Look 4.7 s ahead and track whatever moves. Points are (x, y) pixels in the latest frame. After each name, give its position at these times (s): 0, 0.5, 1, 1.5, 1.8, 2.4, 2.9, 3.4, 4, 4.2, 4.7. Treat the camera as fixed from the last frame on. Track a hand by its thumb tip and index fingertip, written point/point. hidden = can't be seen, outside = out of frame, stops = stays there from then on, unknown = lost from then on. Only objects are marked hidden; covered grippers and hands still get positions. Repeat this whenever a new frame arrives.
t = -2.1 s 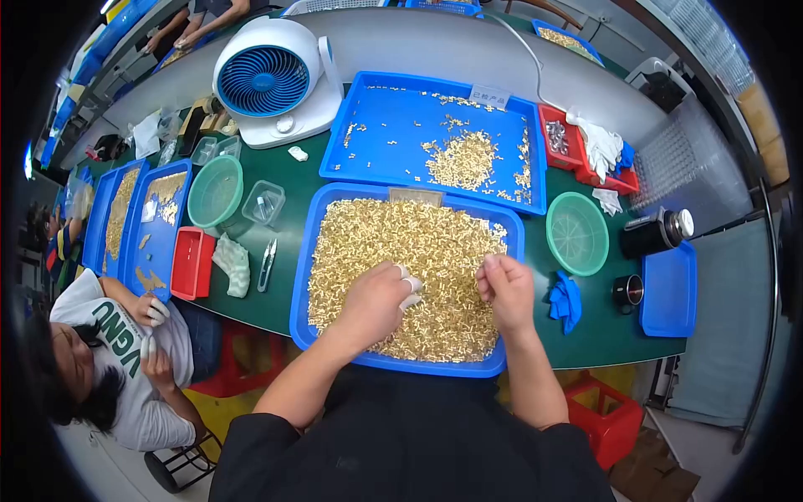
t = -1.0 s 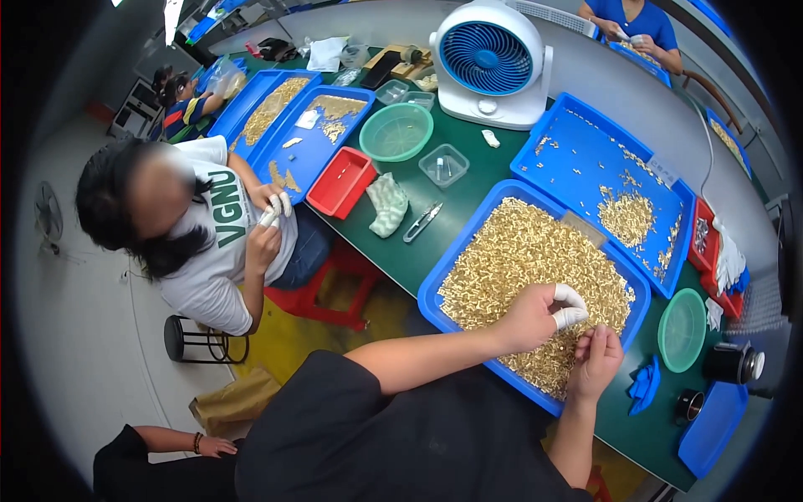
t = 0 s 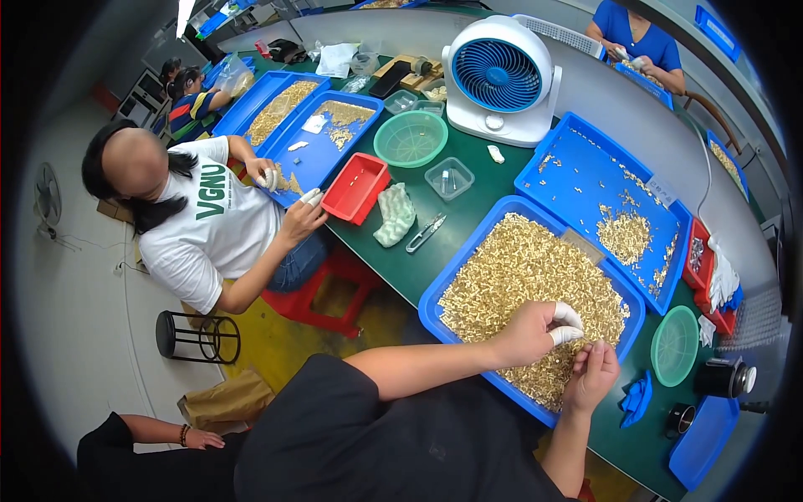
thin metal pin with small brass sleeves: (587, 343) (587, 343) (586, 343) (583, 344) (580, 342) (568, 343) (565, 340) (568, 345) (576, 337) stops
left hand: (576, 332)/(577, 329) (576, 331)/(576, 324) (574, 337)/(577, 331) (571, 335)/(575, 328) (568, 338)/(576, 330) (559, 338)/(564, 331) (553, 331)/(559, 326) (564, 347)/(563, 339) (550, 330)/(555, 321) (558, 323)/(560, 316) (567, 329)/(572, 322)
right hand: (600, 341)/(591, 344) (600, 342)/(588, 345) (601, 341)/(589, 346) (596, 341)/(584, 346) (593, 340)/(579, 345) (576, 342)/(563, 348) (579, 341)/(566, 346) (574, 342)/(561, 350) (592, 339)/(576, 344) stops

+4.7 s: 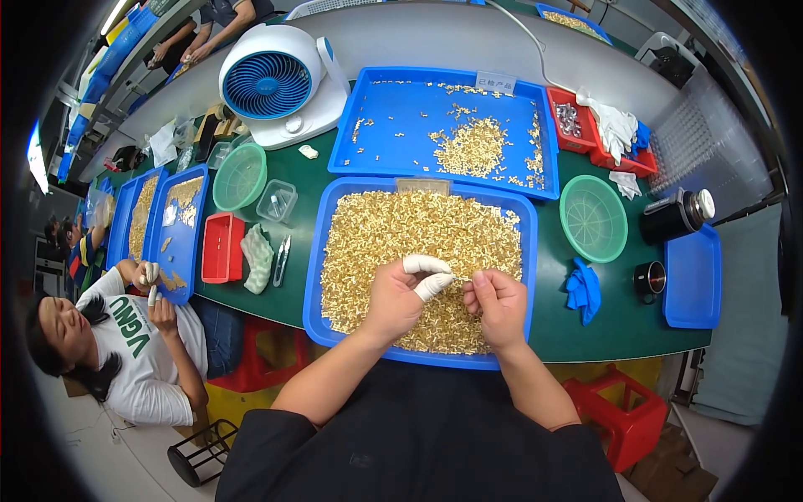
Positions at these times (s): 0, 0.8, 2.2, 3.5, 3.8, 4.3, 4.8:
thin metal pin with small brass sleeves: (463, 279) (462, 281) (474, 271) (469, 282) (458, 290) stops
left hand: (446, 276)/(448, 267) (442, 281)/(440, 273) (454, 280)/(450, 252) (428, 277)/(424, 273) (432, 287)/(434, 280) (430, 290)/(436, 284) (436, 296)/(439, 289)
right hand: (477, 273)/(465, 286) (481, 273)/(468, 290) (491, 264)/(477, 287) (486, 278)/(475, 295) (479, 284)/(472, 301) (472, 289)/(470, 304) (473, 290)/(470, 305)

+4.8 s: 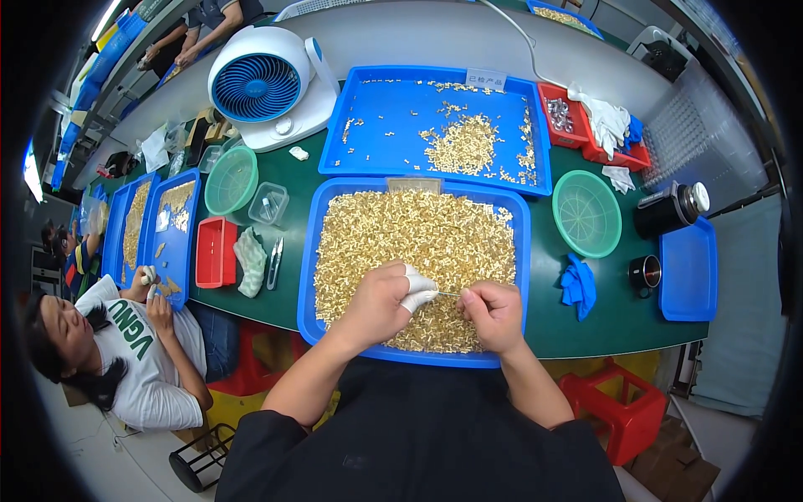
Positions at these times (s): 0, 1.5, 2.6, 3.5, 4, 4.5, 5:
thin metal pin with small brass sleeves: (448, 294) (452, 300) (460, 288) (469, 290) (467, 293) (466, 292) (472, 300)
left hand: (430, 296)/(433, 288) (445, 304)/(445, 297) (435, 288)/(433, 280) (453, 291)/(450, 285) (454, 289)/(450, 285) (453, 292)/(450, 285) (461, 300)/(446, 297)

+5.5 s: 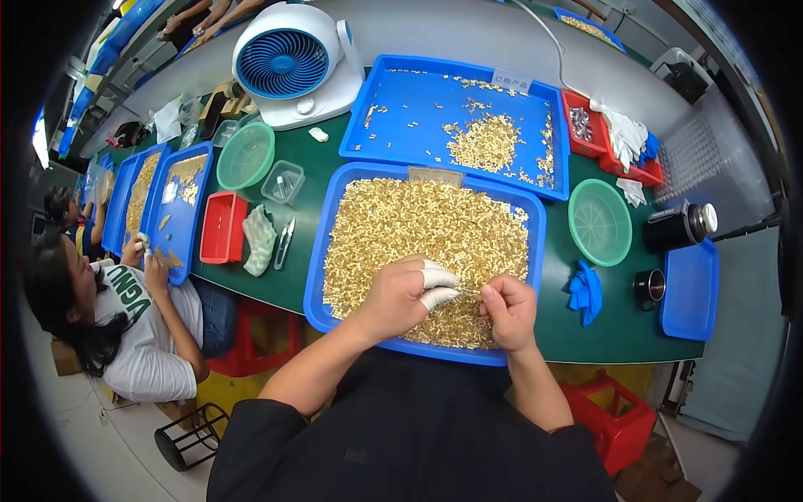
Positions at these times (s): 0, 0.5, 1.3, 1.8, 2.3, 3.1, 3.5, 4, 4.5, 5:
thin metal pin with small brass sleeves: (468, 291) (470, 294) (474, 291) (474, 291) (477, 291) (479, 291) (484, 292) (489, 292) (493, 278) (491, 280)
left hand: (454, 290)/(454, 280) (452, 292)/(453, 287) (470, 298)/(463, 289) (464, 290)/(460, 286) (463, 296)/(462, 290) (474, 295)/(470, 288) (479, 299)/(475, 289) (486, 298)/(473, 290) (449, 286)/(446, 280) (460, 280)/(458, 272)

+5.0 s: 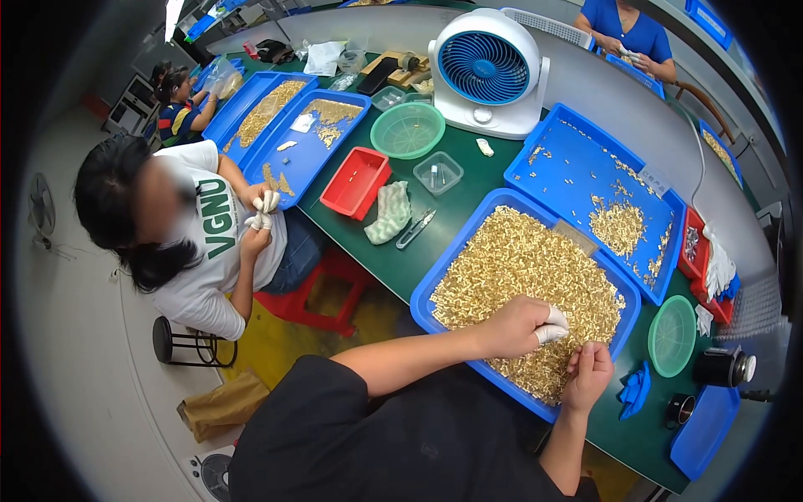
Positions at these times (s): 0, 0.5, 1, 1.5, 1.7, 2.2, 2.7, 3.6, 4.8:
right hand: (589, 341)/(581, 349) (581, 345)/(574, 353) (577, 347)/(573, 360) (572, 346)/(563, 360) (583, 347)/(571, 360) (592, 343)/(582, 350) (584, 344)/(577, 352) (581, 346)/(572, 357) (587, 343)/(572, 354)

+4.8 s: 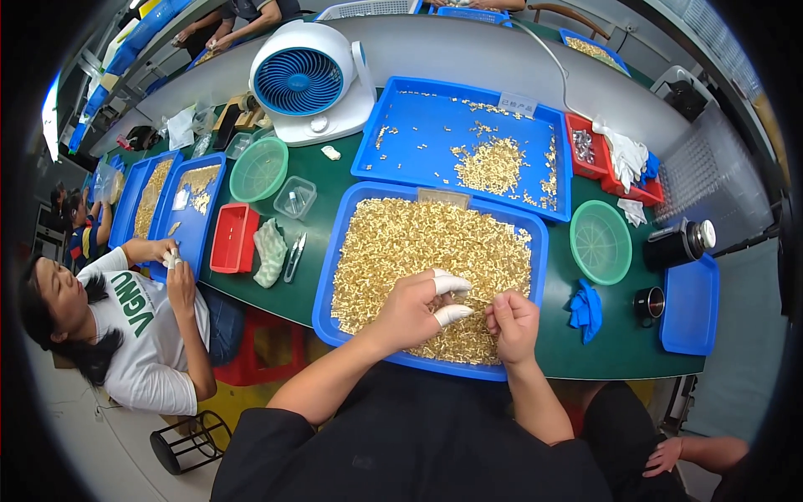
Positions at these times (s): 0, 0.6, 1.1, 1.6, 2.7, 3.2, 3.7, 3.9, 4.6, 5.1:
thin metal pin with small brass sleeves: (479, 300) (480, 304) (486, 309) (481, 307) (474, 317) (473, 311) (474, 314) (471, 307) (466, 283) (487, 223)
left hand: (466, 308)/(466, 288) (471, 311)/(476, 295) (471, 313)/(482, 304) (478, 313)/(480, 299) (459, 312)/(467, 307) (459, 302)/(464, 296) (465, 307)/(468, 303) (459, 299)/(464, 294) (456, 283)/(460, 275) (476, 222)/(476, 215)
right hand: (501, 293)/(492, 309) (487, 301)/(483, 316) (488, 304)/(484, 318) (493, 302)/(489, 312) (484, 311)/(479, 319) (482, 314)/(476, 320) (480, 315)/(476, 324) (482, 309)/(476, 319) (475, 284)/(472, 289) (502, 227)/(496, 231)

